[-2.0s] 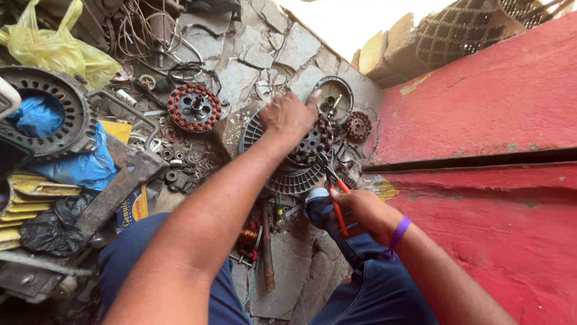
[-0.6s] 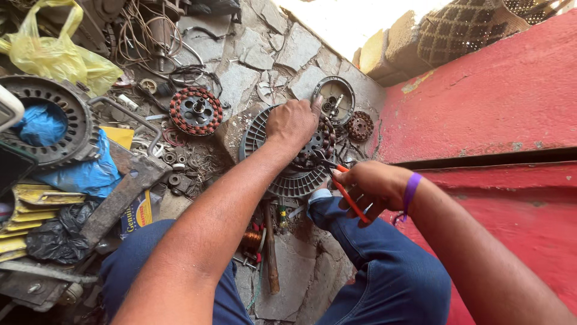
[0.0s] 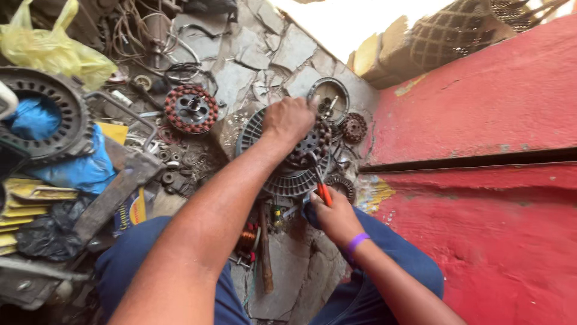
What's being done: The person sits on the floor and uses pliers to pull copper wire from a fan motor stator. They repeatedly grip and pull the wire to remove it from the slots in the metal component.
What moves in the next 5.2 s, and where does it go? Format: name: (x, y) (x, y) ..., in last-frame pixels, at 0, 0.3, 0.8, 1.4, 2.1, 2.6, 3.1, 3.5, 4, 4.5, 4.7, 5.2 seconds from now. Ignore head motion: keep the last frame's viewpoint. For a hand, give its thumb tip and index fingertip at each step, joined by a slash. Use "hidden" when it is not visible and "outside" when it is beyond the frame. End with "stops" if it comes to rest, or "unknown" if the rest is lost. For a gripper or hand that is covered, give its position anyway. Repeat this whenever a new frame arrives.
orange-handled pliers: (321, 185) (330, 195) (332, 188) (330, 184) (328, 186) (329, 188) (329, 181) (322, 192) (332, 204) (317, 192) (322, 187) (323, 187)
left hand: (315, 97)/(299, 117) (322, 108)/(304, 102) (311, 97)/(288, 116) (310, 96)/(290, 115) (314, 97)/(295, 118) (319, 100)/(297, 116) (318, 101)/(296, 119) (306, 99)/(282, 114) (316, 111)/(294, 114) (315, 108)/(295, 109) (314, 108)/(297, 105) (312, 108)/(297, 110)
right hand: (313, 194)/(315, 197) (330, 203)/(320, 214) (324, 190)/(329, 208) (321, 187)/(332, 207) (321, 194)/(324, 198) (319, 196)/(328, 214) (317, 193)/(329, 208) (320, 203)/(315, 207) (326, 217)/(323, 224) (318, 199)/(308, 208) (323, 193)/(314, 205) (317, 187)/(320, 204)

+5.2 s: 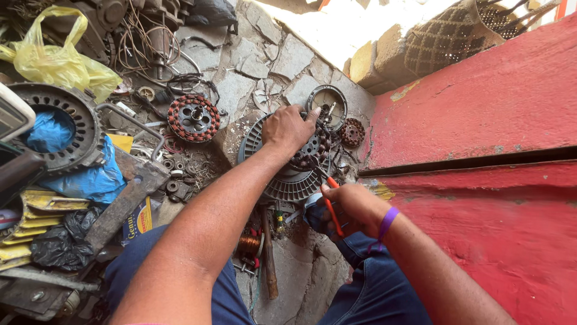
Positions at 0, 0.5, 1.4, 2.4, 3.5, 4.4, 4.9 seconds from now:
orange-handled pliers: (328, 188) (320, 190) (329, 188) (333, 195) (336, 182) stops
left hand: (317, 111)/(301, 114) (318, 109)/(303, 114) (319, 111)/(301, 112) (322, 117)/(308, 111) (320, 112)/(312, 114) stops
right hand: (323, 188)/(326, 205) (309, 197)/(315, 211) (323, 191)/(323, 207) (332, 205)/(323, 216) (327, 186)/(332, 204) (330, 178)/(339, 195) (326, 189)/(331, 202)

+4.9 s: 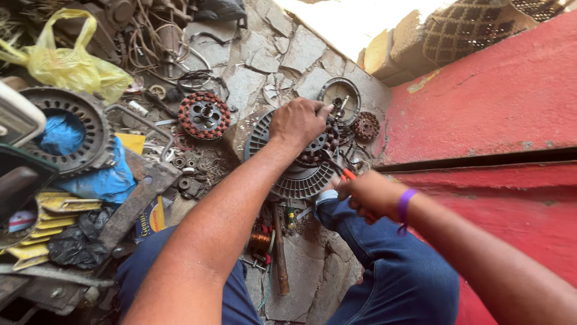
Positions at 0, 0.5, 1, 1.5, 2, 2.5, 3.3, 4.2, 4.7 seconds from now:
orange-handled pliers: (345, 177) (342, 186) (348, 178) (344, 182) (341, 181) (315, 218) (308, 212) (347, 187) (349, 197)
dark fan motor stator with burnt windings: (315, 141) (316, 141) (316, 141) (316, 143) (320, 136) (321, 136) (317, 135) (313, 134) (328, 142)
left hand: (330, 108)/(323, 111) (333, 110)/(325, 112) (331, 109)/(323, 110) (333, 108)/(322, 112) (340, 109)/(318, 120) (345, 114)/(324, 107) (293, 143)/(275, 112) (312, 132)/(292, 103) (322, 136)/(310, 111)
right hand: (336, 190)/(341, 203) (331, 196)/(337, 208) (343, 181)/(348, 201) (335, 181)/(349, 206) (329, 194)/(332, 200) (327, 232)/(330, 205) (319, 230)/(309, 207) (353, 209)/(341, 192) (338, 193)/(353, 216)

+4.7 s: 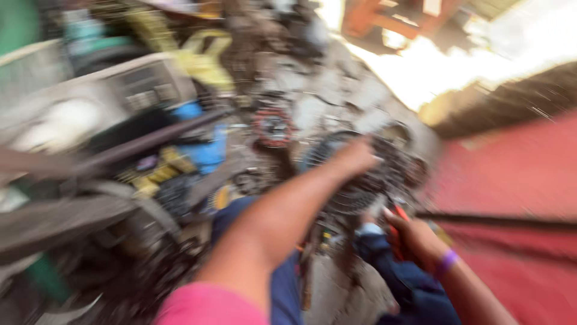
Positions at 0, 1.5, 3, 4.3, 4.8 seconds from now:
orange-handled pliers: (395, 217) (385, 224) (390, 236) (383, 238) (385, 241)
dark fan motor stator with burnt windings: (382, 166) (384, 176) (383, 180) (390, 183) (380, 186)
left hand: (379, 159)/(370, 137) (383, 176)/(384, 146) (381, 179)/(395, 150) (381, 181)/(408, 164) (379, 185)/(397, 161)
right hand: (384, 211)/(395, 235) (380, 225)/(371, 237) (380, 243)/(381, 256) (370, 241)/(373, 255) (375, 246)/(375, 262)

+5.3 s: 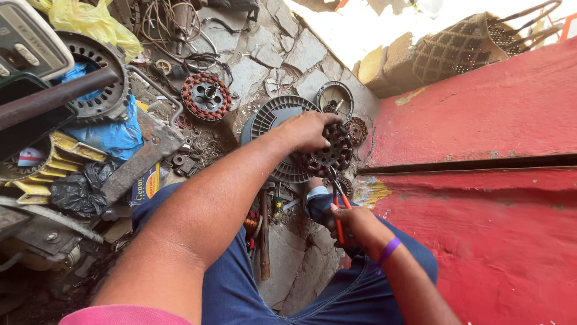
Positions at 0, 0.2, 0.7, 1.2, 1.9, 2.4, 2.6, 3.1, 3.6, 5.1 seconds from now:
orange-handled pliers: (339, 199) (342, 200) (337, 198) (338, 197) (338, 192) (367, 188) (374, 160) (385, 156) (338, 179) (341, 180)
dark fan motor stator with burnt windings: (327, 150) (329, 151) (329, 147) (328, 150) (332, 143) (325, 128) (327, 127) (318, 124) (311, 128) (320, 136)
left hand: (325, 147)/(343, 119) (326, 147)/(345, 120) (326, 144)/(341, 118) (324, 147)/(343, 119) (324, 140)/(345, 115) (319, 124)/(311, 101) (327, 119)/(312, 100) (309, 118)/(304, 94) (315, 114)/(308, 96) (338, 117)/(322, 103)
right hand: (335, 209)/(332, 218) (333, 212)/(333, 222) (333, 206)/(322, 214) (335, 204)/(325, 211) (325, 201)/(327, 203) (380, 209)/(361, 186) (389, 194)/(367, 165) (379, 188)/(386, 144) (349, 197)/(332, 180) (337, 184)/(333, 203)

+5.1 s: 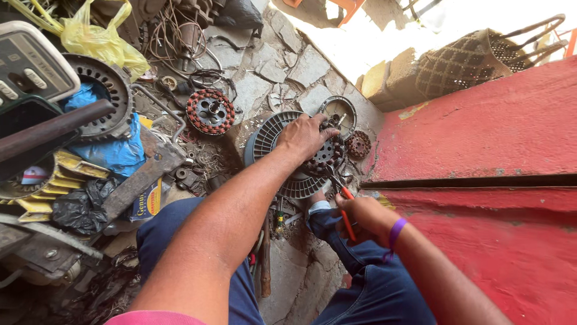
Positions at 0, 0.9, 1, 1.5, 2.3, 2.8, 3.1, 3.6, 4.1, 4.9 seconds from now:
orange-handled pliers: (342, 194) (334, 191) (333, 193) (355, 192) (339, 198) (344, 181) (338, 186) (332, 205) (348, 198) (348, 194)
left hand: (339, 132)/(324, 117) (337, 128)/(322, 116) (337, 128)/(321, 115) (343, 124)/(326, 114) (339, 128)/(323, 112) (337, 128)/(320, 114) (339, 130)/(323, 115) (342, 142)/(332, 122) (341, 126)/(329, 122) (344, 126)/(339, 123)
right hand: (338, 198)/(334, 217) (323, 199)/(327, 209) (323, 202)/(328, 213) (346, 193)/(347, 206) (334, 200)/(332, 215) (339, 181)/(340, 198) (327, 188)/(334, 211) (333, 212)/(323, 223) (344, 202)/(340, 217) (338, 203)/(351, 220)

